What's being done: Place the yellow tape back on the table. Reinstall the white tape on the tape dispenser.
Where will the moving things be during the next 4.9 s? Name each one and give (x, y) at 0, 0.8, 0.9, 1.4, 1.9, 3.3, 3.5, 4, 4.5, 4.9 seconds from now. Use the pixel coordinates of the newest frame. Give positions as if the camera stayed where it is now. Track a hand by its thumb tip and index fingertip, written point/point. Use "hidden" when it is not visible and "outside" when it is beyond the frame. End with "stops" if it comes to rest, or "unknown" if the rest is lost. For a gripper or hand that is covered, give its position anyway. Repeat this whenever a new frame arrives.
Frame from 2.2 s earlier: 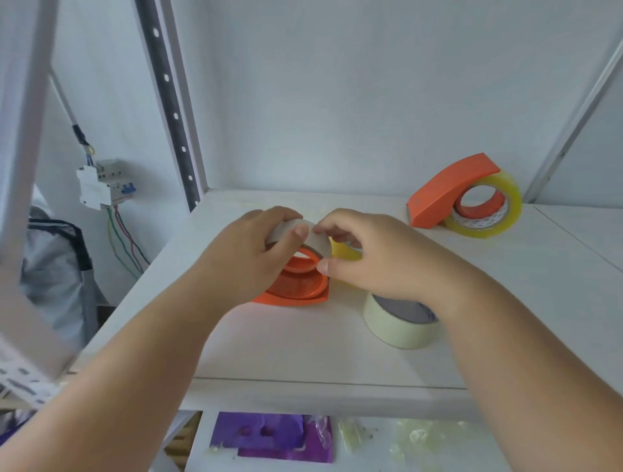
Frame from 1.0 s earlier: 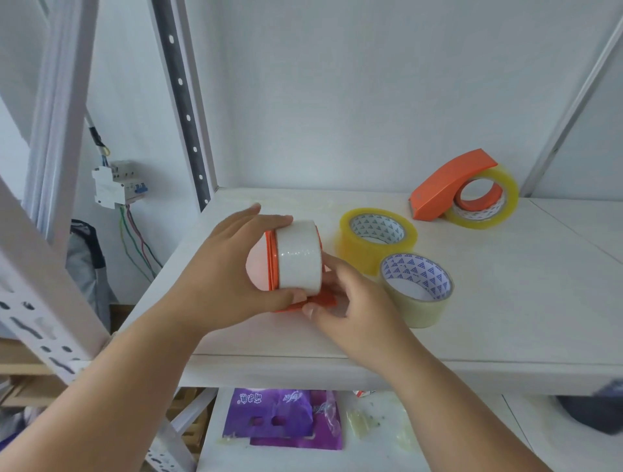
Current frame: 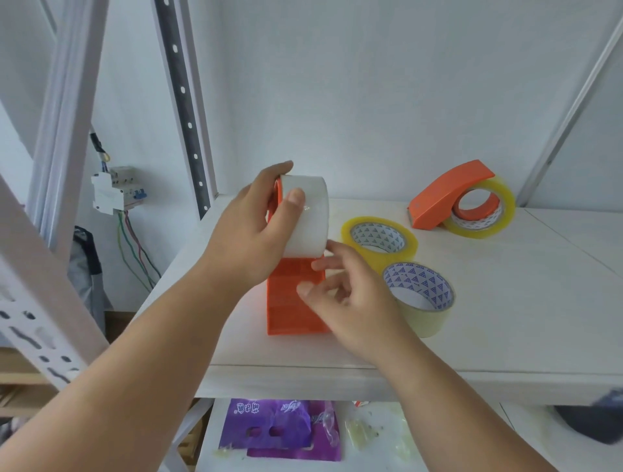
orange tape dispenser: (294, 272) (297, 265) (297, 257) (308, 248) (316, 248) (306, 249) (302, 248) (294, 248) stops
white tape roll: (304, 216) (323, 205) (323, 194) (326, 179) (327, 180) (489, 267) (491, 273) (466, 298) (439, 300) (429, 302)
pale cream tape roll: (418, 297) (418, 297) (418, 297) (418, 297) (418, 297) (418, 297) (418, 297) (403, 300) (370, 296) (370, 296)
left hand: (294, 186)/(294, 160) (295, 159)/(312, 136) (299, 140)/(317, 125) (295, 123)/(320, 135) (287, 130)/(309, 149) (279, 138)/(303, 144) (275, 137)/(298, 144) (267, 137)/(289, 145) (266, 141)/(287, 148) (267, 138)/(286, 149)
right hand: (296, 284)/(308, 240) (325, 163)/(312, 174) (327, 145)/(309, 170) (324, 138)/(315, 157) (322, 170)/(338, 129) (455, 266)/(480, 211) (456, 272)/(481, 222) (425, 287)/(457, 238) (405, 264)/(432, 231) (383, 244)/(399, 254)

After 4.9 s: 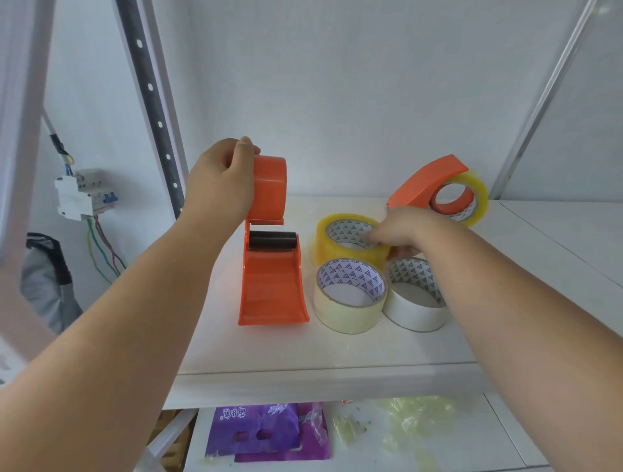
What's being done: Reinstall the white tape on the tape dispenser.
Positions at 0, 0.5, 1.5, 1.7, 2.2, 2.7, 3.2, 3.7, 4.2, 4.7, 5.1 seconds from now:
orange tape dispenser: (271, 245) (271, 241) (268, 245) (274, 258) (269, 262) (267, 258) (254, 255) (279, 250) stops
yellow tape roll: (352, 241) (347, 212) (302, 185) (282, 192) (267, 196) (269, 188) (261, 198) (257, 227) (250, 237) (244, 234) (249, 231)
left hand: (238, 136)/(259, 148) (240, 133)/(261, 146) (240, 138)/(263, 151) (251, 141)/(269, 165) (243, 149)/(255, 172) (228, 126)/(271, 152) (238, 150)/(251, 163) (211, 193)/(241, 189) (275, 163)/(264, 158) (258, 184)/(246, 192) (249, 180)/(245, 191)
right hand: (363, 241)/(378, 250) (368, 209)/(371, 215) (321, 158)/(319, 141) (304, 166)/(297, 146) (293, 179)/(267, 148) (265, 192)/(295, 127) (274, 186)/(282, 146) (272, 206)/(263, 188) (296, 247)/(291, 202) (295, 238)/(296, 215) (297, 241)/(303, 225)

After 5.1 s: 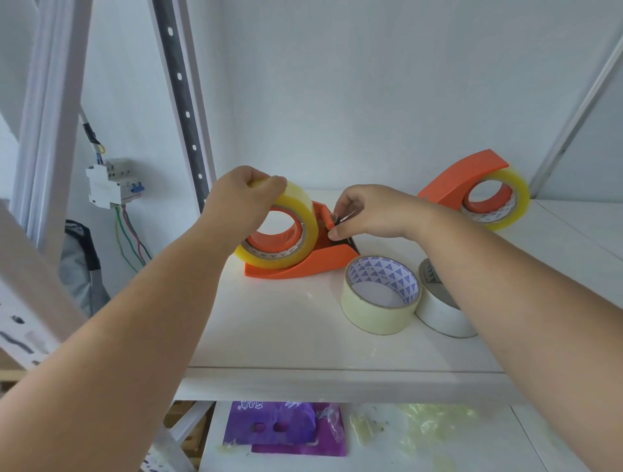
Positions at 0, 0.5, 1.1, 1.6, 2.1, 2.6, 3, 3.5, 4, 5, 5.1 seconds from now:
orange tape dispenser: (305, 246) (306, 247) (305, 250) (310, 250) (310, 249) (307, 250) (318, 242) (327, 242) (328, 247) (330, 241) (331, 241)
yellow tape roll: (275, 225) (275, 223) (282, 225) (286, 225) (279, 228) (278, 227) (284, 223) (295, 223) (292, 225) (294, 222) (296, 223)
left hand: (278, 173)/(273, 183) (279, 172)/(275, 183) (282, 171)/(301, 173) (320, 182)/(302, 177) (300, 181)/(307, 193) (320, 190)/(311, 188) (282, 169)/(300, 178) (325, 172)/(290, 166) (315, 186)/(318, 190) (300, 163)/(303, 171) (308, 158)/(304, 172)
right hand: (325, 236)/(331, 220) (344, 211)/(342, 218) (336, 227)/(336, 222) (344, 219)/(346, 229) (331, 218)/(331, 211) (342, 210)/(342, 219) (392, 201)/(386, 211) (368, 190)/(350, 173) (346, 217)/(342, 203) (406, 218)/(388, 210) (410, 208)/(383, 195)

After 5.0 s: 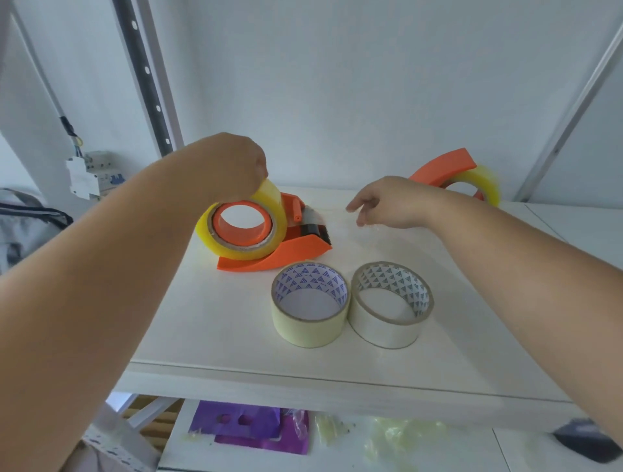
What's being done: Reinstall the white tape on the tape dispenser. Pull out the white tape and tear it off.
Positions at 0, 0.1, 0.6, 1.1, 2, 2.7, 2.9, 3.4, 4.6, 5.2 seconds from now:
orange tape dispenser: (280, 239) (281, 240) (288, 247) (279, 241) (281, 236) (347, 137) (354, 132) (343, 119) (328, 215) (327, 214)
yellow tape roll: (241, 219) (244, 220) (249, 222) (244, 221) (240, 218) (308, 158) (329, 161) (338, 162) (360, 224) (361, 219)
left hand: (245, 159)/(256, 167) (254, 154)/(254, 168) (296, 179)/(270, 199) (271, 184)/(288, 186) (281, 183)/(246, 190) (291, 97)/(292, 128) (308, 134)/(305, 139) (318, 164)/(333, 166) (275, 150)/(277, 151) (196, 217)/(182, 216)
right hand: (360, 219)/(345, 210) (365, 209)/(343, 194) (296, 197)/(298, 202) (307, 207)/(311, 200) (363, 201)/(369, 212) (376, 109)/(381, 126) (381, 108)/(361, 134) (350, 165)/(361, 100) (343, 210)/(324, 166) (347, 200)/(327, 182)

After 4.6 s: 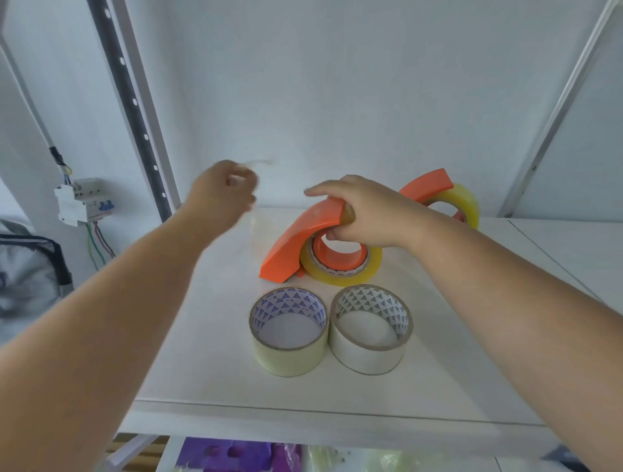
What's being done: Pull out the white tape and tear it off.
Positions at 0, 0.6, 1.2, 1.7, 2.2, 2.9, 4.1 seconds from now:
orange tape dispenser: (310, 238) (310, 237) (309, 239) (308, 229) (304, 224) (310, 242) (312, 238)
yellow tape roll: (341, 247) (342, 241) (345, 243) (345, 238) (341, 233) (348, 246) (351, 235)
left hand: (255, 176)/(257, 178) (181, 242)/(167, 242) (145, 233)/(136, 242) (140, 236)/(144, 243) (162, 239)/(161, 235) (152, 247)/(130, 219) (271, 247)/(224, 244)
right hand: (323, 234)/(304, 191) (328, 223)/(308, 206) (328, 226)/(308, 209) (331, 219)/(310, 197) (326, 214)/(304, 191) (329, 230)/(309, 211) (266, 251)/(275, 241)

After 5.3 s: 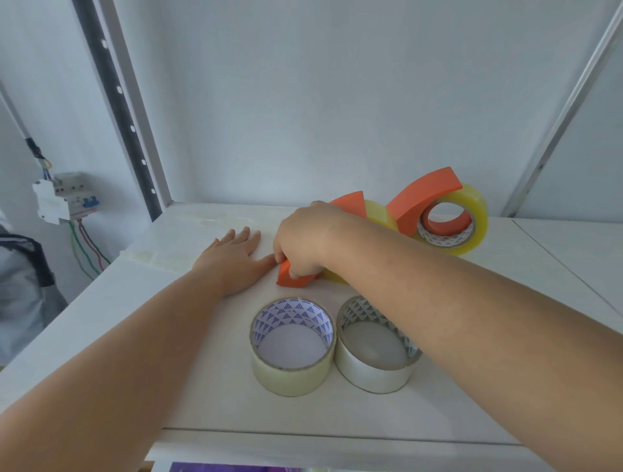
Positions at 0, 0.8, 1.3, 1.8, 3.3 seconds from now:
orange tape dispenser: (324, 240) (379, 247) (385, 245) (385, 245) (459, 247)
yellow tape roll: (364, 236) (416, 246) (424, 243) (424, 243) (498, 251)
right hand: (289, 261)/(281, 255) (338, 273)/(331, 264) (341, 273)/(337, 260) (343, 275)/(328, 266) (404, 289)/(389, 271)

